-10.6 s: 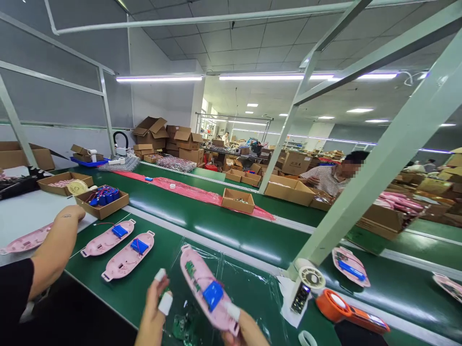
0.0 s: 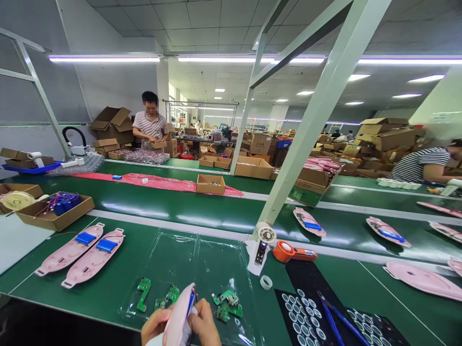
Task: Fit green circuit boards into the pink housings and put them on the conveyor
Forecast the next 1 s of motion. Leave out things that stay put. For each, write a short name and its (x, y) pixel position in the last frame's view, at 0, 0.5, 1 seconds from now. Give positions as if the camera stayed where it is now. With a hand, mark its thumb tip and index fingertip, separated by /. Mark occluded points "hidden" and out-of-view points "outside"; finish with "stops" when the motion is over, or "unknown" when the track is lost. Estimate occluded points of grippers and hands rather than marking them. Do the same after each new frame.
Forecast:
pink housing with blue battery: hidden (170, 289) (226, 211)
green circuit board: hidden (154, 288) (222, 206)

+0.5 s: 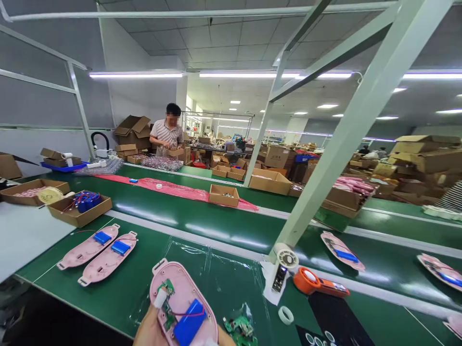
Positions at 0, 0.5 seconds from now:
pink housing with blue battery: (182, 306) (241, 226)
green circuit board: (166, 301) (237, 221)
left hand: (171, 295)/(174, 279) (87, 286)/(83, 282)

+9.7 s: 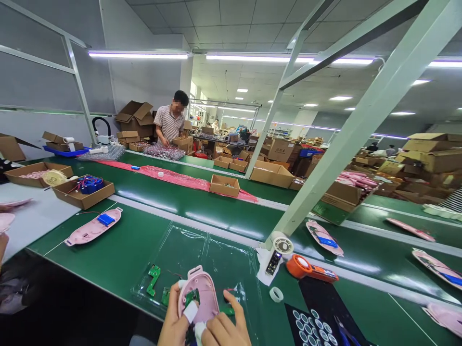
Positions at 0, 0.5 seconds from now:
left hand: (195, 298)/(187, 284) (201, 305)/(189, 287)

